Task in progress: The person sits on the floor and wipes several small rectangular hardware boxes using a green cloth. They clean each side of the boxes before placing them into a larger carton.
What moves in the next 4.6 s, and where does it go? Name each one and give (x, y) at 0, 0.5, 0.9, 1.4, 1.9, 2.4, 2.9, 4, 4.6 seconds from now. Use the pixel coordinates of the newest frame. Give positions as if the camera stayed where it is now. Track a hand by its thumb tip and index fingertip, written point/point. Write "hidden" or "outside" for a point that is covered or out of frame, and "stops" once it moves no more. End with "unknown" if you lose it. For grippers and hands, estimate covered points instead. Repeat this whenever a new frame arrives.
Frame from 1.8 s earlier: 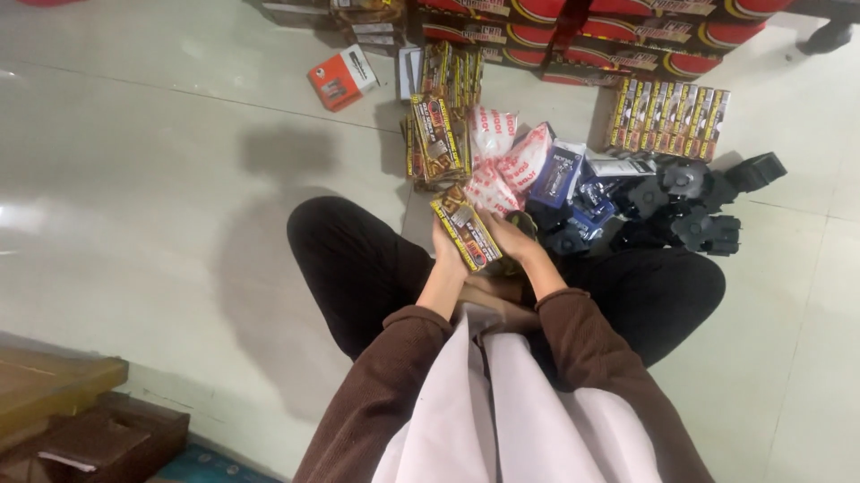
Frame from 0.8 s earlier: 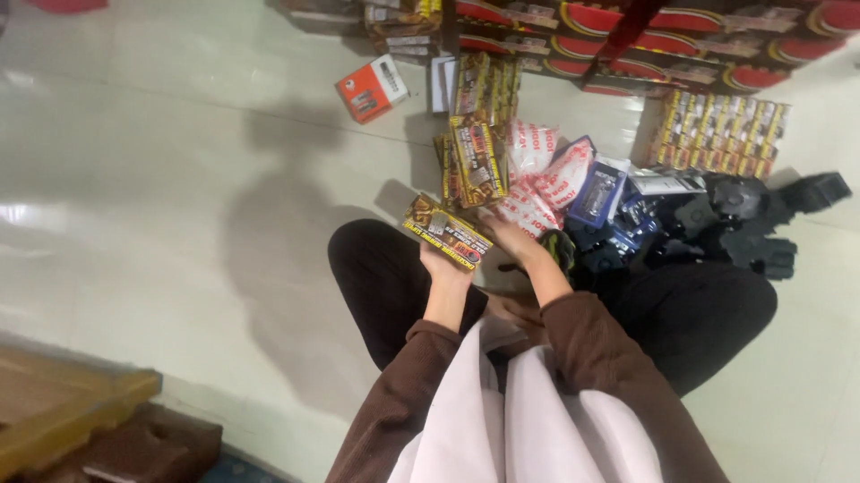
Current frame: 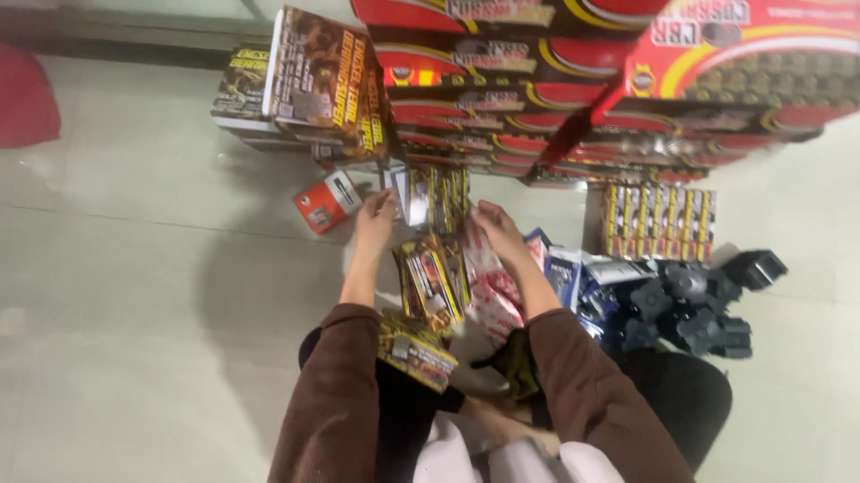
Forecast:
bunch of small hinge boxes: (437, 199) (436, 195) (438, 193) (461, 195) (500, 198) stops
small brown and yellow hinge box: hidden hidden hidden hidden hidden hidden hidden (510, 203) (559, 344)
green and black cloth: (515, 362) (515, 362) (515, 362) (515, 362) (515, 362) (515, 362) (530, 379) (563, 301) (603, 385)
left hand: (395, 196)/(389, 191) (422, 189)/(398, 199) (424, 189)/(393, 200) (442, 203)/(429, 199) (469, 205)/(468, 201) (442, 248)/(460, 234) (538, 402)/(532, 362) (528, 218)/(490, 206) (563, 388)/(547, 323)
right hand: (471, 208)/(480, 202) (421, 180)/(467, 187) (417, 182)/(466, 178) (461, 187)/(499, 181) (505, 198)/(525, 199) (547, 310)/(550, 308) (542, 378)/(537, 372) (591, 284)/(586, 267) (637, 377)/(647, 370)

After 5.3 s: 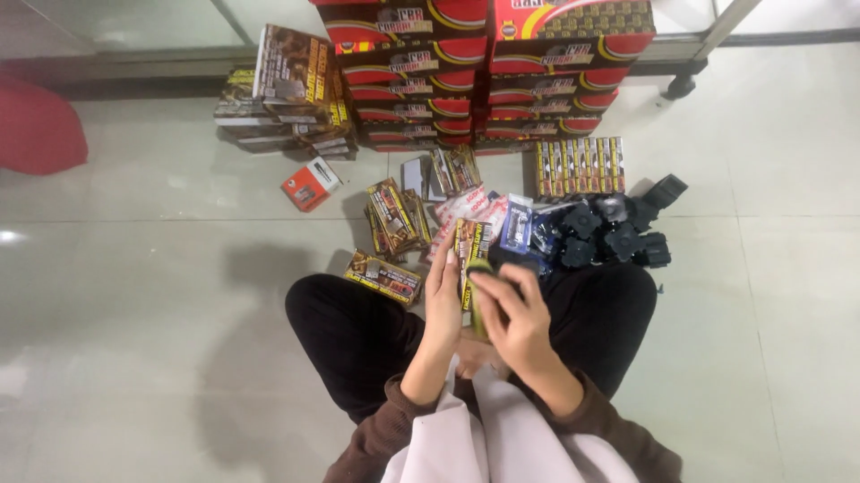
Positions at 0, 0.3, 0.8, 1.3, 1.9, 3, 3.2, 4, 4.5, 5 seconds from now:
small brown and yellow hinge box: (470, 263) (478, 268) (475, 269) (470, 262) (474, 260) (487, 259) (474, 261) (481, 258) (482, 255) (477, 253)
green and black cloth: (481, 288) (500, 296) (500, 303) (476, 277) (486, 296) (512, 279) (537, 276) (474, 285) (480, 302) (466, 286)
left hand: (450, 261)/(454, 229) (456, 260)/(467, 224) (457, 266)/(465, 230) (448, 265)/(456, 226) (455, 258)/(466, 227) (484, 245)/(483, 232) (460, 250)/(462, 237) (454, 248)/(476, 239) (458, 234)/(477, 211) (458, 235)/(477, 211)
right hand: (483, 290)/(474, 276) (503, 262)/(487, 256) (500, 244)/(484, 236) (477, 287)/(461, 281) (486, 273)/(478, 267) (515, 250)/(510, 242) (556, 246)/(552, 239) (486, 297)/(473, 292) (479, 290)/(465, 285) (459, 298)/(455, 289)

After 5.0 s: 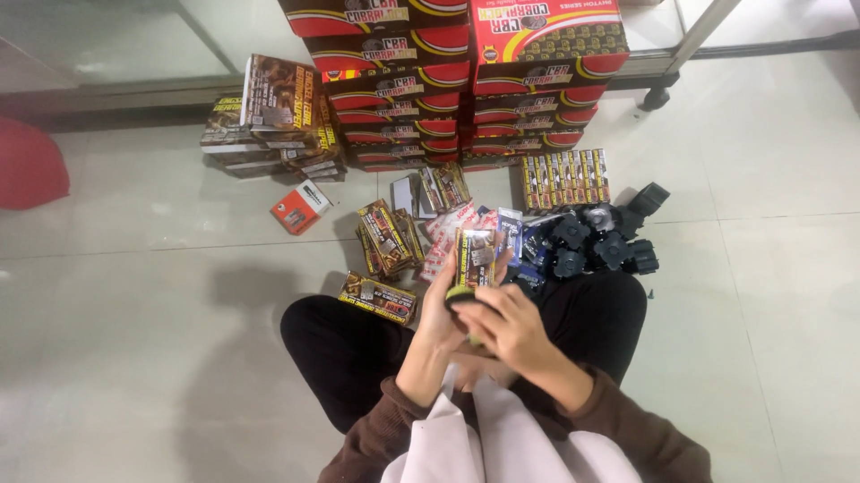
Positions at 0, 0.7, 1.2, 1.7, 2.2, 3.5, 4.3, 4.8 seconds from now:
small brown and yellow hinge box: (474, 270) (480, 275) (473, 266) (472, 273) (479, 279) (476, 295) (472, 289) (467, 287)
green and black cloth: (465, 303) (490, 336) (492, 345) (489, 323) (499, 269) (469, 314) (485, 379) (491, 375)
left hand: (454, 253)/(472, 228) (463, 262)/(479, 247) (451, 253)/(459, 229) (440, 263)/(445, 243) (464, 260)/(468, 233) (447, 268)/(479, 246) (430, 263)/(473, 236) (430, 259)/(469, 235)
right hand: (459, 316)/(455, 307) (479, 281)/(473, 270) (475, 293)/(471, 285) (481, 279)/(482, 277) (488, 244)/(489, 243) (471, 320)/(467, 315) stops

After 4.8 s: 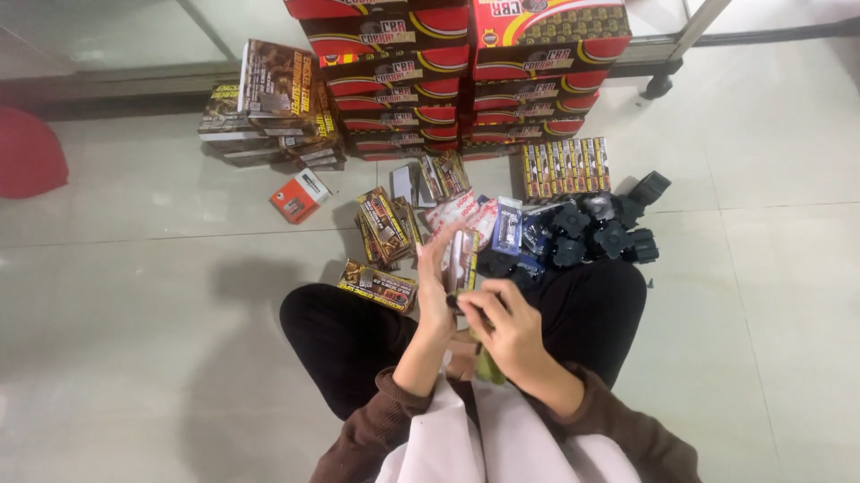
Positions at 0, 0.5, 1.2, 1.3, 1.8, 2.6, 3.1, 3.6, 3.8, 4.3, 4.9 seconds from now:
small brown and yellow hinge box: (462, 270) (462, 271) (468, 292) (476, 305) (475, 306) (446, 276) (454, 279) (455, 266) (466, 277) (467, 275) (451, 268)
green and black cloth: (485, 357) (462, 328) (510, 314) (513, 307) (508, 309) (476, 302) (461, 287) (486, 317) (474, 285) (486, 342) (472, 341)
left hand: (425, 241)/(465, 218) (416, 243)/(465, 221) (498, 318)/(485, 264) (497, 335)/(489, 282) (498, 330)/(494, 282) (420, 238)/(444, 250) (440, 254)/(463, 262) (424, 242)/(469, 226) (449, 246)/(492, 234) (439, 252)/(459, 230) (422, 237)/(451, 218)
right hand: (465, 300)/(461, 298) (459, 308)/(457, 307) (477, 281)/(478, 280) (482, 277)/(481, 278) (478, 288)/(480, 286) (466, 293)/(465, 290) (459, 289)/(457, 289) (491, 304)/(489, 297) (471, 286)/(469, 286) (465, 307)/(465, 305) (485, 280)/(480, 281)

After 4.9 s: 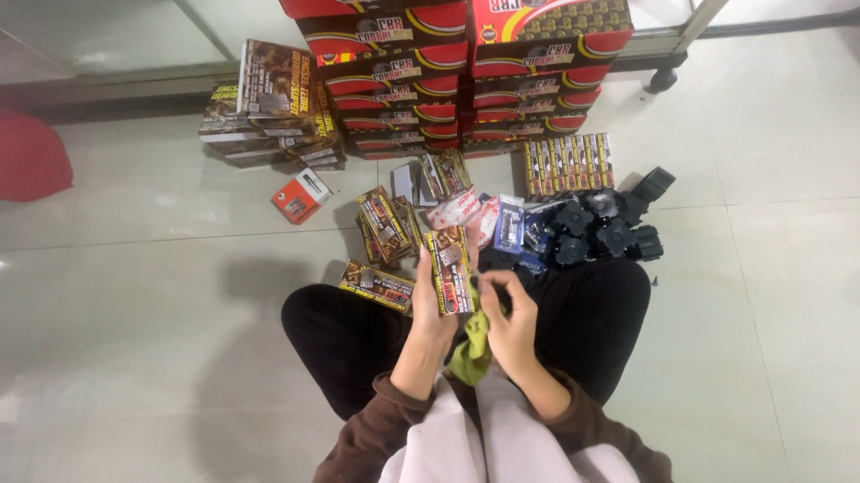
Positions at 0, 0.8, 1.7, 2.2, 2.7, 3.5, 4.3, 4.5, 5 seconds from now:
small brown and yellow hinge box: (450, 270) (448, 277) (452, 279) (447, 282) (457, 296) (461, 293) (478, 298) (470, 292) (397, 290)
green and black cloth: (472, 343) (466, 324) (441, 322) (462, 315) (471, 281) (467, 287) (486, 303) stops
left hand: (421, 239)/(451, 219) (435, 263)/(440, 237) (429, 257)/(470, 233) (424, 259)/(453, 225) (440, 249)/(472, 254) (449, 265)/(474, 274) (464, 280)/(462, 253) (464, 283)/(452, 256) (390, 295)/(357, 277)
right hand: (485, 281)/(480, 282) (466, 287)/(461, 290) (440, 311)/(440, 311) (462, 292)/(463, 297) (471, 258)/(472, 261) (461, 271)/(463, 276) (493, 280)/(489, 283) (479, 291)/(476, 285) (406, 286)/(408, 276)

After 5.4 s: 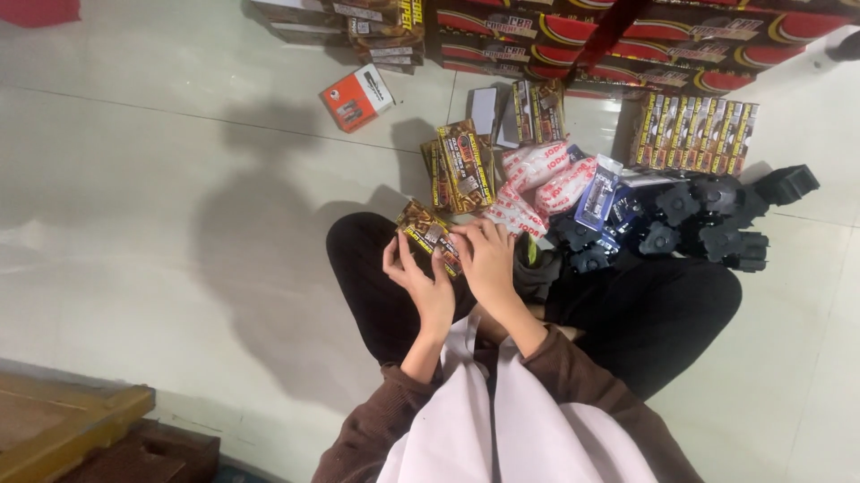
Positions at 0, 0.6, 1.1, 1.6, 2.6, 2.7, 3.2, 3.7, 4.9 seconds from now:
small brown and yellow hinge box: hidden hidden (559, 105) (553, 117) (548, 266) (558, 276) (548, 287) (558, 272) (562, 289)
green and black cloth: (533, 266) (533, 266) (533, 266) (533, 266) (539, 267) (537, 264) (568, 274) (553, 271) (560, 256)
left hand: (440, 252)/(402, 232) (439, 248)/(393, 231) (556, 162)/(538, 145) (557, 155)/(538, 153) (536, 243)/(551, 237) (536, 251)/(560, 242) (524, 266)/(547, 237) (528, 258)/(548, 247) (526, 263)/(531, 224)
right hand: (451, 236)/(454, 234) (504, 232)/(496, 234) (581, 160)/(580, 152) (556, 139)/(561, 142) (545, 254)/(539, 251) (530, 264)/(537, 256) (568, 292)/(577, 261) (557, 310)/(567, 304) (584, 293)/(569, 284)

